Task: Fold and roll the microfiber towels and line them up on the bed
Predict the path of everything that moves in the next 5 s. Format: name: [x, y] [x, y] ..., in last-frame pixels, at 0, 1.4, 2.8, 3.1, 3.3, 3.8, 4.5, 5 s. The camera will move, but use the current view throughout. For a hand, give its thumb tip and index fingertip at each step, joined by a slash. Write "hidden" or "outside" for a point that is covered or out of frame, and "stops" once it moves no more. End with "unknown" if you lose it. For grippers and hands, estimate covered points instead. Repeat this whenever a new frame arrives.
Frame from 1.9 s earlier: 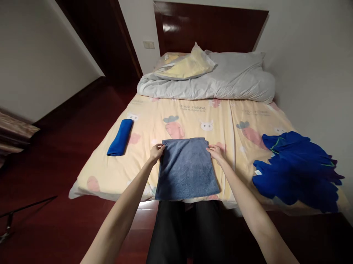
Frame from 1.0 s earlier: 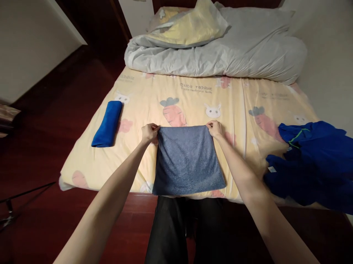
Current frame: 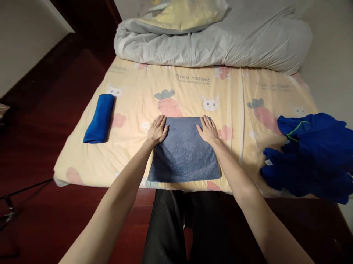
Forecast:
left hand: [169, 127]/[168, 119] [158, 152]/[158, 146] [165, 128]/[161, 118] [165, 128]/[161, 118] [165, 128]/[161, 118] [164, 128]/[161, 118] [160, 187]/[156, 171] [152, 205]/[150, 190]
right hand: [196, 126]/[199, 118] [204, 168]/[206, 154] [201, 126]/[201, 119] [201, 116]/[201, 117] [202, 114]/[203, 117] [202, 114]/[202, 115] [208, 181]/[206, 168] [217, 187]/[216, 174]

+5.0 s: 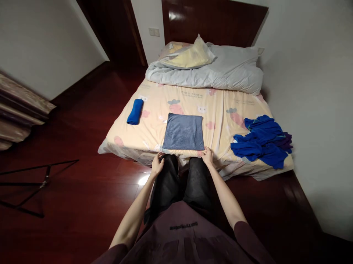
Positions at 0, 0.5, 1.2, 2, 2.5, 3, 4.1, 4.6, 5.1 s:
left hand: [164, 159]/[162, 152] [165, 150]/[165, 144] [164, 145]/[165, 144] [164, 141]/[164, 141] [164, 142]/[164, 144] [163, 142]/[163, 144] [169, 149]/[171, 144] [165, 148]/[168, 142] [166, 144]/[166, 143]
right hand: [203, 153]/[203, 146] [203, 153]/[202, 146] [204, 150]/[202, 147] [204, 144]/[204, 145] [203, 145]/[204, 147] [204, 145]/[204, 146] [200, 149]/[198, 145] [204, 149]/[201, 143] [203, 147]/[201, 144]

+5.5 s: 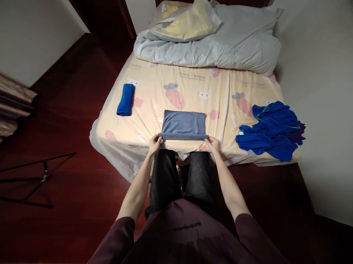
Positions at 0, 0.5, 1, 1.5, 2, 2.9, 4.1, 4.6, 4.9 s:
gray-blue microfiber towel: [184, 125] [184, 129] [185, 129] [185, 129] [185, 129] [184, 128] [184, 134] stops

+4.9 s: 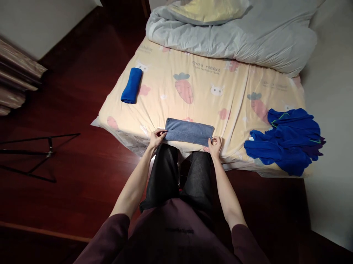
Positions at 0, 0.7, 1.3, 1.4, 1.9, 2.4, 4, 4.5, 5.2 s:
gray-blue microfiber towel: [189, 132] [190, 132] [189, 131] [189, 132] [188, 137] [187, 137] [164, 125] [120, 97] [120, 96]
left hand: [167, 133]/[167, 131] [171, 140]/[170, 131] [167, 134]/[167, 130] [167, 133]/[166, 132] [166, 131]/[165, 127] [166, 129]/[165, 128] [156, 118]/[155, 113] [116, 91]/[113, 78] [114, 90]/[110, 81]
right hand: [210, 139]/[212, 140] [205, 144]/[207, 137] [210, 141]/[210, 138] [211, 140]/[211, 140] [210, 139]/[211, 137] [207, 138]/[210, 138] [164, 136]/[167, 127] unknown

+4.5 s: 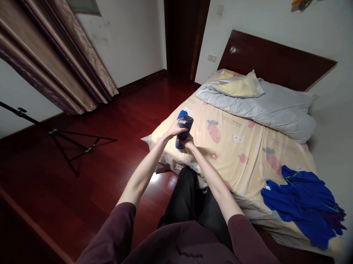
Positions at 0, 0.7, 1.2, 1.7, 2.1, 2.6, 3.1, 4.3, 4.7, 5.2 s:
gray-blue microfiber towel: [183, 131] [179, 129] [178, 129] [179, 126] [177, 125] [179, 128] stops
bright blue microfiber towel: [278, 199] [278, 199] [278, 199] [278, 199] [278, 199] [278, 199] [280, 201] [276, 197] [216, 189] [205, 212]
left hand: [187, 129]/[187, 122] [182, 127]/[181, 121] [182, 127]/[181, 122] [177, 131]/[165, 118] [181, 145]/[183, 139] [188, 185]/[191, 181] [185, 194]/[186, 191] [190, 200]/[192, 196] [204, 205]/[208, 203] [195, 198]/[198, 199]

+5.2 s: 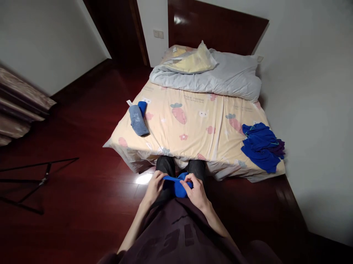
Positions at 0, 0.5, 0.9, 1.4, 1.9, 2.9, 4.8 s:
bright blue microfiber towel: [180, 186] [155, 179] [144, 179] [170, 152] [188, 160] [189, 151] [191, 139]
left hand: [164, 178]/[169, 177] [131, 172]/[132, 172] [111, 164]/[112, 165] [115, 146]/[118, 144] [129, 146]/[135, 147] [126, 144]/[131, 144] [154, 148]/[156, 147]
right hand: [180, 182]/[181, 183] [176, 199]/[176, 194] [187, 188]/[185, 187] [224, 152]/[221, 152] [246, 160]/[249, 161] [265, 164]/[261, 163] [232, 159]/[228, 157]

